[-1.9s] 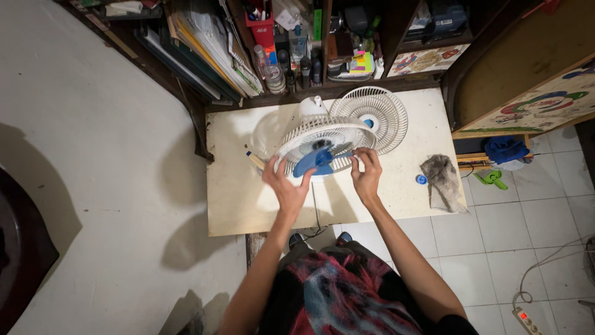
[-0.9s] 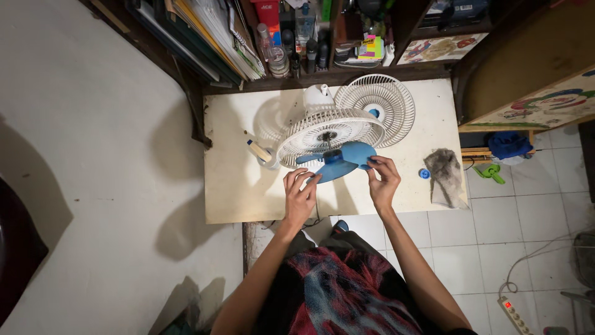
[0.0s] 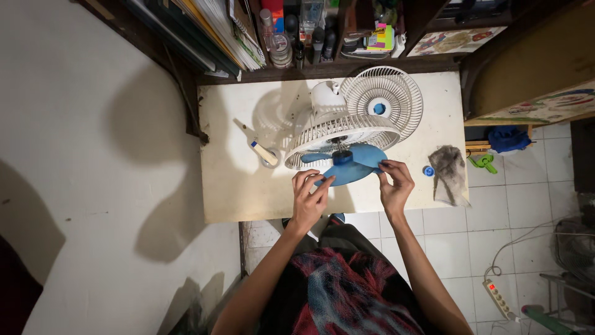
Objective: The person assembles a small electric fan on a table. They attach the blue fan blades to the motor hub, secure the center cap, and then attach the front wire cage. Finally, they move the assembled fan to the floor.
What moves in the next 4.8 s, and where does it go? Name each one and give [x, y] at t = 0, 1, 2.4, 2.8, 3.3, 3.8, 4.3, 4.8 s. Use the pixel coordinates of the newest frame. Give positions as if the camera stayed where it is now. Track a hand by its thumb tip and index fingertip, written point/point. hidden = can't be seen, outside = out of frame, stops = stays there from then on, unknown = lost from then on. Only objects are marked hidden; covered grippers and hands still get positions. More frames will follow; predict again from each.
left hand: [325, 186]/[333, 177] [322, 176]/[325, 166] [317, 153]/[316, 135] [320, 159]/[318, 139] [322, 163]/[317, 143] [319, 171]/[316, 149] [312, 168]/[311, 148] [311, 165]/[310, 147]
right hand: [378, 171]/[380, 164] [379, 167]/[380, 162] [333, 163]/[353, 155] [334, 164]/[353, 156] [334, 161]/[350, 157] [340, 173]/[355, 159] [342, 183]/[346, 173] [330, 168]/[348, 168]

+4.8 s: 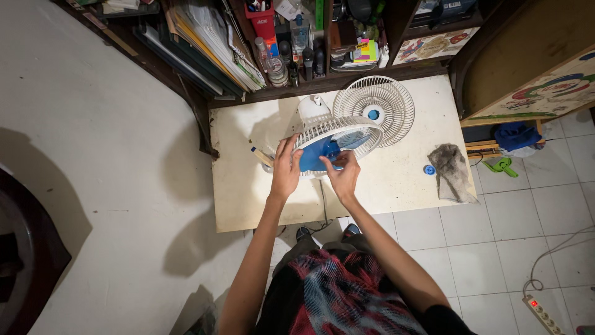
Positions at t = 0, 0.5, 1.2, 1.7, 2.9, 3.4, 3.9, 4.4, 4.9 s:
blue fan blades: [330, 149] [327, 150] [332, 148] [335, 150] [341, 161] [344, 163] [346, 167] [359, 179] [372, 205]
white fan body with rear cage: [329, 133] [327, 132] [330, 130] [331, 132] [333, 139] [335, 143] [335, 146] [341, 162] [353, 176]
left hand: [300, 150]/[297, 135] [299, 152]/[298, 135] [315, 152]/[302, 133] [304, 157]/[307, 139] [324, 155]/[319, 142] [320, 167]/[318, 148] [329, 175]/[318, 154] [344, 193]/[328, 173] [360, 214]/[351, 195]
right hand: [321, 158]/[338, 157] [324, 160]/[336, 150] [328, 158]/[344, 146] [331, 157]/[346, 149] [337, 168]/[350, 162] [336, 172]/[350, 165] [336, 175]/[350, 164] [345, 191]/[356, 179] [369, 208]/[370, 197]

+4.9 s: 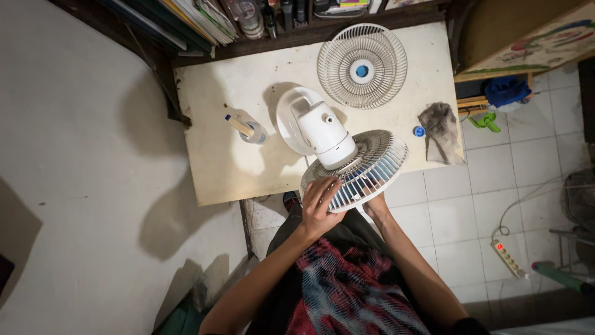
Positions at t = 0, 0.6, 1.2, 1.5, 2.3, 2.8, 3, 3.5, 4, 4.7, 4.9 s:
blue fan blades: [361, 183] [361, 179] [358, 164] [341, 146] [332, 141] [335, 132] stops
white fan body with rear cage: [340, 157] [344, 155] [343, 148] [335, 136] [328, 130] [326, 124] [330, 114] [330, 121] [333, 129] [338, 133] [339, 133]
small blue center cap: [418, 131] [418, 131] [418, 131] [418, 131] [418, 131] [418, 131] [418, 131] [418, 131] [418, 131] [407, 154] [405, 155]
left hand: [347, 201]/[337, 182] [350, 193]/[341, 175] [345, 182]/[333, 163] [330, 161]/[319, 142] [307, 162]/[274, 134] [279, 150]/[276, 134] [277, 141]/[275, 125] [315, 180]/[306, 173] [305, 168]/[306, 166] [314, 182]/[311, 181] [300, 181]/[290, 185]
right hand: [357, 184]/[359, 172] [356, 182]/[360, 169] [344, 168]/[352, 160] [333, 156]/[345, 142] [334, 149]/[335, 149] [368, 146]/[415, 131] [371, 136]/[389, 116] [408, 152]/[418, 141] [420, 155]/[428, 135] [409, 158]/[408, 149] [401, 160]/[407, 155]

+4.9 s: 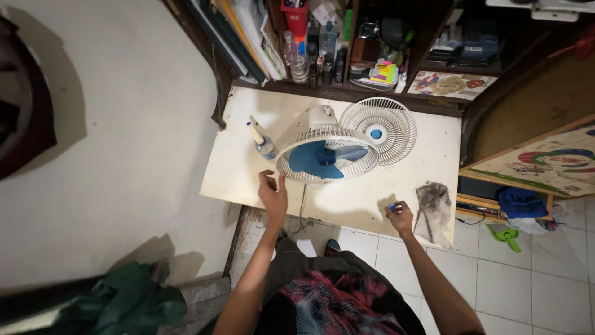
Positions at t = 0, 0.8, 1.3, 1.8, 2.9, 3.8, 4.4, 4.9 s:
blue fan blades: [325, 156] [325, 156] [325, 156] [325, 156] [325, 156] [332, 125] [328, 120] [328, 120]
white fan body with rear cage: [325, 145] [324, 133] [323, 130] [326, 127] [327, 122] stops
small blue center cap: [392, 207] [351, 195] hidden hidden [384, 176] [336, 163] [344, 133] [329, 127]
left hand: [283, 173]/[274, 174] [290, 134]/[291, 124] [294, 127]/[294, 123] [287, 105]/[291, 106] [291, 86]/[295, 90] [310, 136]/[300, 119] [284, 136]/[274, 112] [277, 124]/[276, 98]
right hand: [385, 206]/[392, 205] [342, 191]/[347, 186] [321, 200]/[324, 184] [323, 195]/[324, 183] [376, 179]/[384, 172] [326, 160]/[340, 139] [337, 135]/[345, 126] [323, 133]/[329, 121]

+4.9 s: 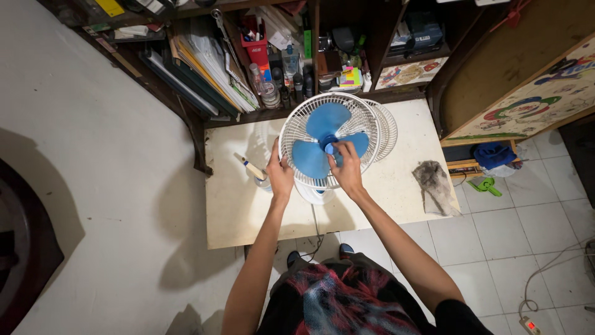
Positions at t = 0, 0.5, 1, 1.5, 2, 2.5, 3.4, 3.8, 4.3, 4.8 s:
left hand: [283, 160]/[277, 137] [318, 159]/[315, 145] [321, 161]/[317, 145] [320, 161]/[318, 146] [301, 174]/[298, 151] [297, 171]/[296, 151] stops

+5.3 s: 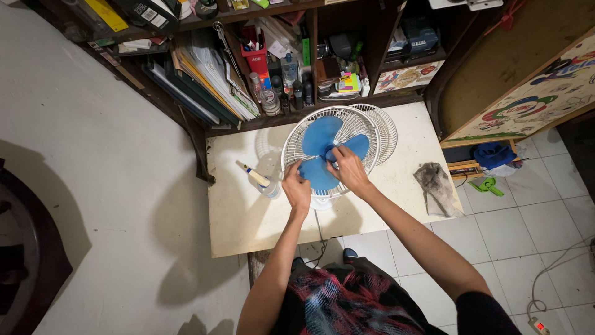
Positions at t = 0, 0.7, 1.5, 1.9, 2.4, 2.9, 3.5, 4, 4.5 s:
white front wire cage: [383, 131] [383, 131] [383, 131] [383, 131] [383, 131] [383, 131] [388, 143] [429, 139] [448, 159]
left hand: [300, 179]/[300, 159] [299, 179]/[300, 160] [299, 174]/[294, 166] [304, 179]/[298, 169] [320, 193]/[307, 180] [319, 245]/[315, 240] [326, 224]/[319, 212] [344, 202]/[344, 192] [370, 192]/[348, 151]
right hand: [328, 162]/[334, 154] [328, 163]/[338, 156] [369, 161]/[376, 150] [367, 156]/[372, 153] [397, 160]/[397, 155] [388, 169]/[396, 151] [390, 172]/[390, 164] [425, 142]/[424, 135] [487, 103]/[477, 105]

